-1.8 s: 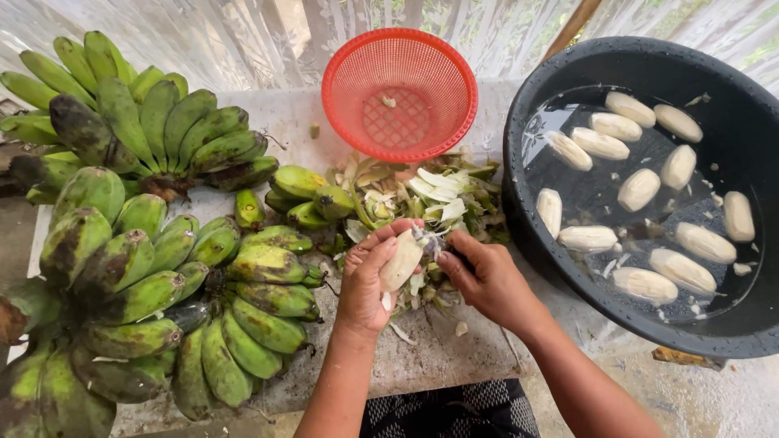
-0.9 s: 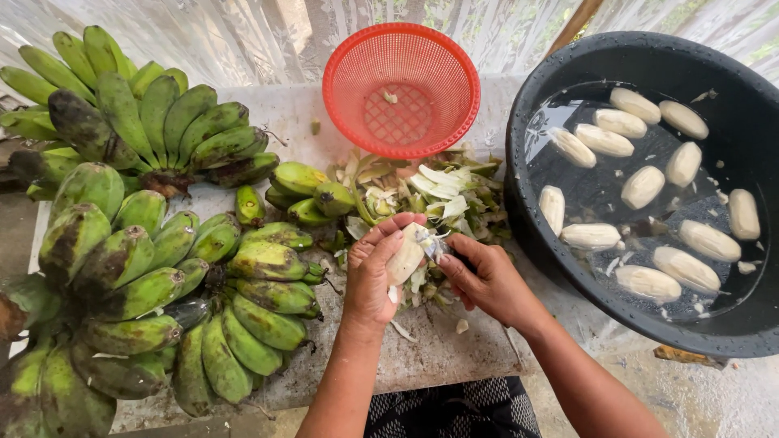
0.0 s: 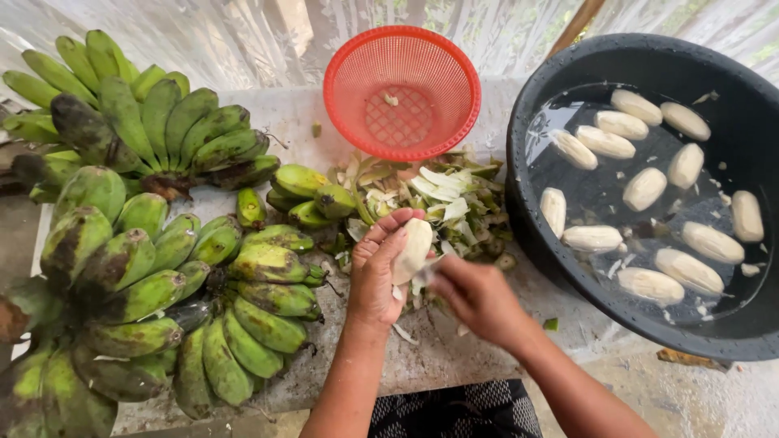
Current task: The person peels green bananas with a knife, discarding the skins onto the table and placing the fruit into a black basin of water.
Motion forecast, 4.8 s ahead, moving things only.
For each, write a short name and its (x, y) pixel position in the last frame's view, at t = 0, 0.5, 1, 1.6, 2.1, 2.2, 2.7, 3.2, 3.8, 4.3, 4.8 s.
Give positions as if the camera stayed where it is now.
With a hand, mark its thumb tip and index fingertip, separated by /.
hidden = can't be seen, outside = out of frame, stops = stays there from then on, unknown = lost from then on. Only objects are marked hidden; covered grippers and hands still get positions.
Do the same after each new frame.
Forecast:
small kitchen knife: (441, 277) (453, 276) (459, 246) (454, 240) (433, 258) (434, 260) (418, 294) (440, 251) (429, 276) (467, 223) (430, 273)
left hand: (403, 233)/(409, 213) (390, 236)/(407, 203) (395, 244)/(410, 205) (374, 229)/(404, 212) (388, 229)/(409, 217) (388, 230)/(409, 218) (392, 225)/(415, 209) (398, 227)/(413, 210) (388, 225)/(404, 211) (391, 223)/(422, 213) (396, 223)/(423, 217)
right hand: (429, 283)/(432, 279) (442, 280)/(444, 283) (450, 249)/(448, 255) (447, 249)/(459, 251) (424, 274)/(433, 268) (424, 273)/(438, 269) (418, 303)/(428, 294) (431, 261)/(447, 258) (425, 287)/(440, 280) (455, 226)/(462, 240) (425, 285)/(438, 276)

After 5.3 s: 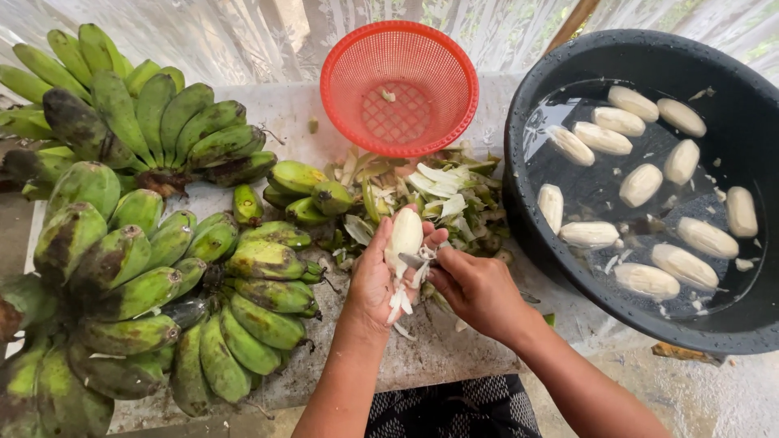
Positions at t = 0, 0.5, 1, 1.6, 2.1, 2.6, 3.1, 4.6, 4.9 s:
small kitchen knife: (433, 265) (445, 258) (450, 272) (454, 242) (458, 229) (453, 235) (441, 248) (440, 264) (434, 265)
left hand: (382, 218)/(414, 207) (386, 221)/(415, 207) (397, 223)/(410, 199) (402, 228)/(414, 209) (397, 230)/(402, 196) (373, 222)/(407, 207) (390, 230)/(407, 209) (384, 226)/(409, 203) (396, 228)/(411, 202)
right hand: (427, 276)/(443, 270) (447, 271)/(454, 263) (442, 279)/(444, 272) (448, 249)/(459, 249) (452, 237)/(468, 235) (446, 242)/(460, 243) (432, 257)/(445, 254) (430, 273)/(435, 266) (425, 276)/(431, 268)

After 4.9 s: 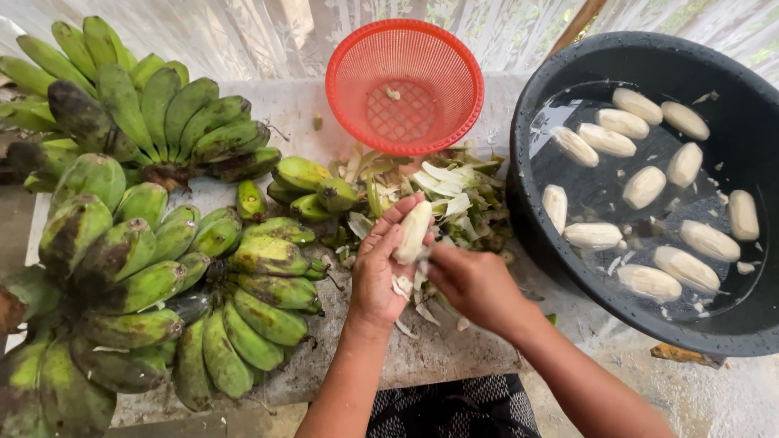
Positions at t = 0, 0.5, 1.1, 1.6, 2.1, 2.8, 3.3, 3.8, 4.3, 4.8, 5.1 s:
small kitchen knife: (436, 262) (457, 226) (454, 226) (440, 266) (503, 235) (448, 205) (407, 206) (509, 221) (445, 256) (445, 251) (441, 263)
peeled white banana: (413, 232) (414, 240) (413, 237) (404, 229) (481, 208) (555, 155) stops
single green banana: (337, 193) (337, 193) (337, 193) (337, 193) (337, 193) (337, 179) (381, 188) (484, 185) (413, 232) (405, 242) (414, 241)
small cluster of green bananas: (302, 187) (302, 187) (302, 187) (302, 187) (302, 187) (300, 177) (329, 185) (299, 180) stops
left hand: (399, 225)/(413, 199) (405, 236)/(413, 203) (400, 230)/(409, 198) (391, 229)/(393, 188) (437, 223)/(433, 208) (336, 199)/(315, 168) (377, 226)/(350, 182) (343, 205)/(333, 210) (420, 240)/(408, 212) (426, 265)/(413, 212) (429, 268)/(412, 219)
right hand: (427, 272)/(433, 264) (448, 235)/(464, 234) (446, 236)/(463, 233) (431, 274)/(435, 271) (488, 216)/(498, 186) (418, 225)/(424, 162) (363, 221)/(377, 169) (490, 217)/(493, 160) (429, 271)/(427, 230) (435, 263)/(428, 226) (430, 281)/(428, 225)

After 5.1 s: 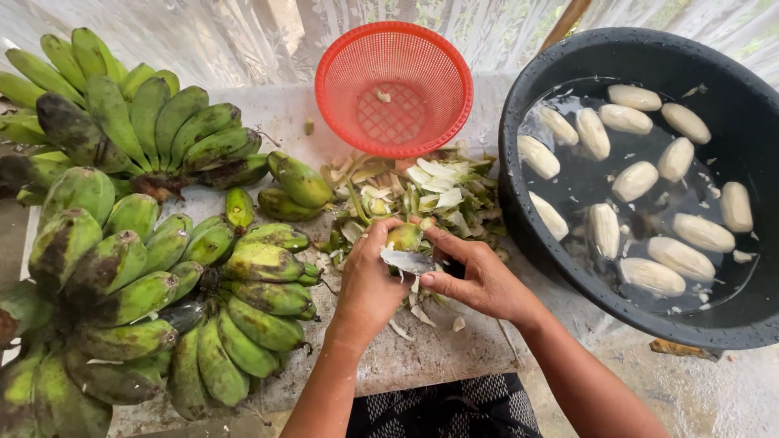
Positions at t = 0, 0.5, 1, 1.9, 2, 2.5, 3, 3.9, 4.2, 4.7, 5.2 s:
small kitchen knife: (432, 265) (432, 261) (437, 277) (438, 241) (425, 254) (447, 259) (433, 256) (422, 262) (428, 267) (468, 249) (445, 229)
single green banana: (404, 243) (409, 240) (390, 235) (368, 237) (371, 235) (364, 227) (346, 223) (376, 228) (386, 237) (374, 250) (354, 263)
left hand: (420, 270)/(402, 222) (405, 272)/(392, 219) (399, 253)/(393, 225) (352, 242)/(367, 225) (354, 236)/(371, 221) (354, 234)/(361, 219) (337, 233)/(343, 216) (364, 243)/(378, 224) (386, 252)/(378, 222) (371, 257)/(380, 234) (349, 267)/(353, 242)
right hand: (421, 283)/(419, 227) (418, 275)/(417, 238) (423, 244)/(414, 229) (423, 245)/(468, 166) (409, 268)/(414, 209) (431, 226)/(456, 168) (415, 237)/(430, 172) (407, 275)/(407, 214) (417, 254)/(417, 226) (453, 229)/(454, 217) (438, 237)/(437, 200)

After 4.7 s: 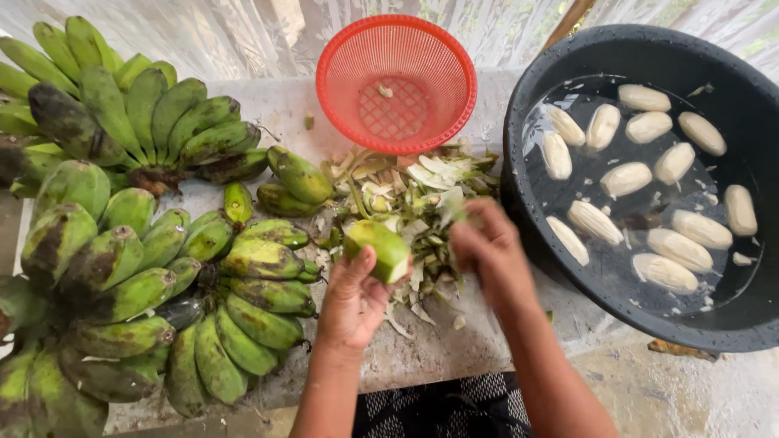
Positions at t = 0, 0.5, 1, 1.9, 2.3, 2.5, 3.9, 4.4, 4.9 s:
small kitchen knife: (472, 249) (449, 229) (445, 247) (445, 280) (437, 274) (438, 268) (436, 269) (443, 281) (435, 264)
single green banana: (377, 249) (356, 262) (341, 275) (401, 241) (403, 237) (396, 233) (400, 260) (396, 234) (391, 232)
left hand: (374, 257)/(383, 233) (352, 267)/(356, 241) (333, 276)/(341, 247) (405, 254)/(393, 206) (397, 249)/(387, 197) (398, 250)/(386, 207) (381, 259)/(385, 219) (371, 233)/(386, 212) (379, 243)/(379, 209)
right hand: (457, 229)/(459, 217) (442, 236)/(441, 199) (434, 250)/(436, 216) (439, 290)/(429, 235) (423, 284)/(422, 220) (423, 275)/(416, 224) (439, 286)/(422, 238) (428, 298)/(418, 232) (427, 275)/(421, 232)

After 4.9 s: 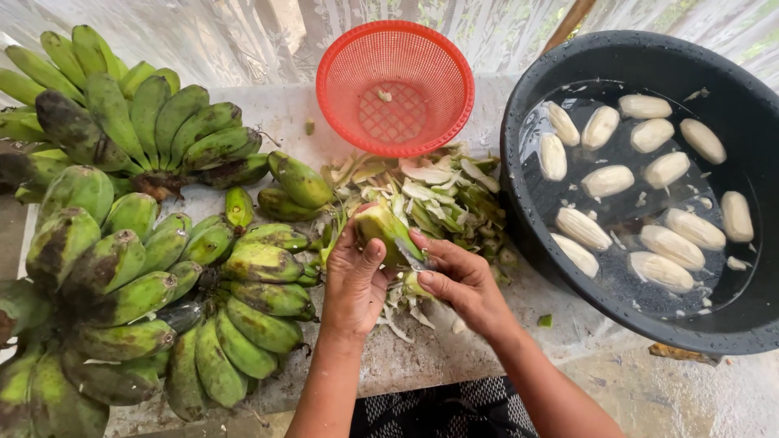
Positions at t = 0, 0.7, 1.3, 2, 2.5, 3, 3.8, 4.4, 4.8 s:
small kitchen knife: (431, 268) (438, 272) (436, 282) (419, 271) (419, 286) (460, 293) (426, 257) (459, 258) (426, 265)
single green banana: (387, 236) (390, 240) (389, 242) (372, 234) (371, 231) (364, 229) (378, 231) (380, 232) (390, 230)
left hand: (375, 247)/(375, 213) (382, 259)/(374, 213) (403, 260)/(384, 220) (365, 238)/(355, 204) (386, 242)/(353, 205) (348, 231)/(351, 200) (367, 238)/(362, 197) (367, 246)/(359, 195) (396, 250)/(379, 202)
right hand: (423, 278)/(417, 235) (427, 266)/(409, 237) (428, 244)/(414, 237) (408, 282)/(405, 231) (412, 256)/(406, 237) (450, 243)/(420, 225) (418, 272)/(408, 236) (440, 222)/(436, 191) (409, 271)/(403, 212)

